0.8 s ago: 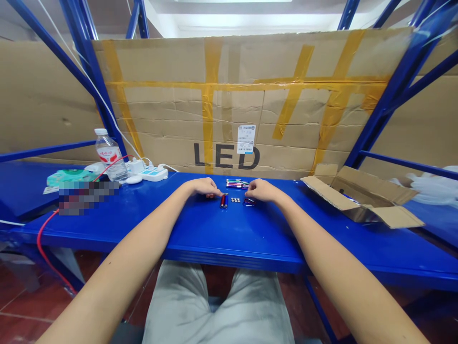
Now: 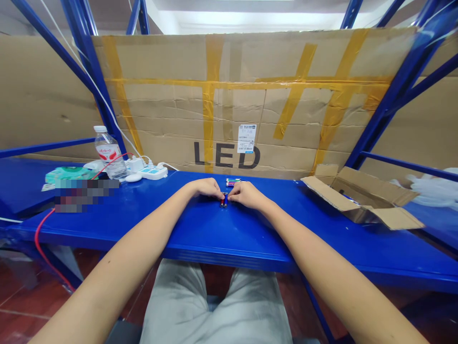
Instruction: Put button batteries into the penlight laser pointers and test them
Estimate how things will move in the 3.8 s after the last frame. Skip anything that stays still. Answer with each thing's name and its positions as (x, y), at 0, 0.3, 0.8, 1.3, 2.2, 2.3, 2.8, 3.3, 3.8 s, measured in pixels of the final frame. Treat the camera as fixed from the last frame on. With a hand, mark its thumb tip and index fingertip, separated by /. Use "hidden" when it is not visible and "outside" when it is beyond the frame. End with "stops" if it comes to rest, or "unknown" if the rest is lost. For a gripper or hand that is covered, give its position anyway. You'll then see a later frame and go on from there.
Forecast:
purple penlight: (235, 186) (235, 186) (235, 186) (238, 183) (244, 174) (244, 175) (238, 183) (235, 185) (230, 184)
purple carabiner clip: hidden hidden (246, 186) (246, 184) (250, 176) (249, 177) (248, 185) stops
left hand: (224, 200)/(218, 200) (224, 199)/(218, 200) (229, 178)/(229, 180) (236, 189)/(237, 187) (244, 177)/(244, 177) (243, 177)/(244, 177) (236, 189)/(237, 192) (232, 192)/(235, 194) (230, 189)/(232, 190)
right hand: (229, 198)/(227, 201) (229, 198)/(226, 200) (249, 184)/(246, 185) (247, 190)/(242, 188) (247, 180)/(247, 181) (247, 180)/(246, 182) (249, 188)/(247, 186) (249, 188)/(247, 186) (247, 184)/(242, 183)

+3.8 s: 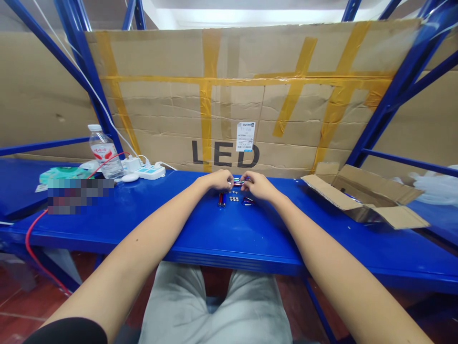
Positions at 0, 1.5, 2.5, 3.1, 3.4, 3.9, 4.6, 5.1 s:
purple penlight: (229, 183) (229, 185) (208, 189) (208, 196) (213, 198) stops
left hand: (228, 188)/(231, 189) (230, 194)/(232, 194) (209, 191)/(208, 190) (214, 196)/(212, 193) (219, 199)/(216, 195) (222, 199)/(217, 195) (237, 182)/(238, 180) (237, 183)/(237, 180)
right hand: (245, 183)/(241, 182) (243, 188)/(235, 188) (245, 181)/(241, 181) (245, 182)/(239, 182) (244, 182)/(239, 183) (244, 183)/(238, 184) (238, 180)/(241, 177) (231, 185)/(239, 183)

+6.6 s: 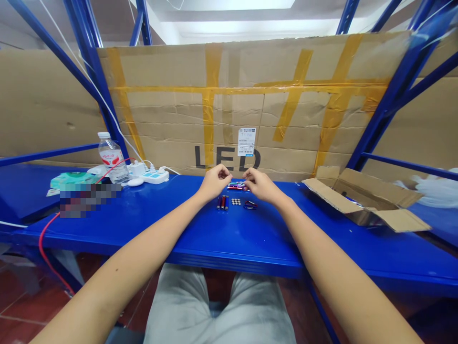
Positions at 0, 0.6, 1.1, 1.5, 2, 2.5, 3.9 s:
purple carabiner clip: (245, 176) (257, 195) (253, 198) stops
small penlight end cap: (230, 176) (217, 194) (217, 194) (219, 195) (220, 194) hidden hidden
left hand: (233, 176)/(230, 175) (220, 195)/(217, 193) (216, 193)/(217, 195) (218, 194)/(220, 196) (220, 195)/(221, 197) (227, 183)/(228, 185) (239, 183)/(239, 186)
right hand: (247, 183)/(242, 179) (258, 199)/(255, 198) (255, 199)/(250, 199) (253, 193)/(250, 192) (253, 193)/(250, 192) (255, 189)/(250, 190) (241, 185)/(242, 186)

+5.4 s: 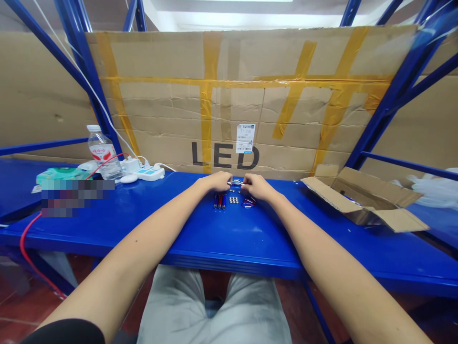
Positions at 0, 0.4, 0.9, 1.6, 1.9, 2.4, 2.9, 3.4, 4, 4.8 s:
red penlight: (229, 184) (230, 185) (228, 187) (229, 188) (229, 188) (207, 190) (203, 196) (211, 200) (212, 199) (211, 203)
left hand: (227, 187)/(230, 186) (234, 190)/(231, 190) (232, 194)/(228, 193) (232, 195)/(228, 195) (233, 194)/(229, 193) (211, 187)/(211, 189) (209, 195)/(207, 194) (212, 198)/(213, 197) (213, 192)/(211, 192) (233, 185)/(234, 181)
right hand: (242, 187)/(244, 186) (241, 187)/(243, 187) (238, 189)/(240, 189) (235, 189)/(239, 189) (237, 187)/(239, 188) (242, 185)/(244, 187) (242, 186)/(245, 188) (242, 188)/(244, 189) (240, 187)/(242, 189) (237, 185)/(228, 182)

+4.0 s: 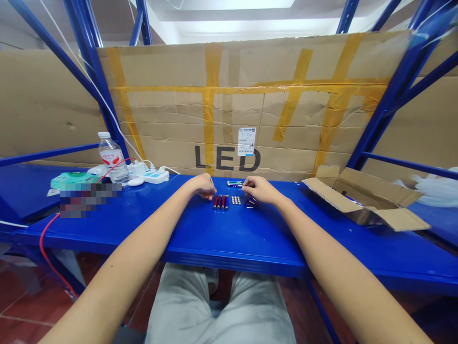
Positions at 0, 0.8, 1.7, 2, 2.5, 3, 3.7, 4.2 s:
red carabiner clip: (246, 187) (240, 184) (242, 181) (242, 183) (261, 188) (260, 194) (258, 196) (256, 197)
small penlight end cap: hidden (237, 183) (239, 182) (238, 184) (218, 176) (215, 185) (214, 192) (216, 193)
left hand: (216, 194)/(215, 193) (235, 187)/(237, 183) (238, 186)/(242, 183) (239, 186)/(242, 185) (218, 179)/(219, 176) (215, 186)/(216, 186) (213, 193)/(214, 195) (215, 194)/(216, 195)
right hand: (243, 189)/(245, 190) (239, 186)/(230, 183) (241, 182)/(236, 181) (239, 184)/(236, 181) (260, 190)/(259, 189) (260, 196)/(259, 195) (260, 196)/(256, 195) (258, 196)/(255, 196)

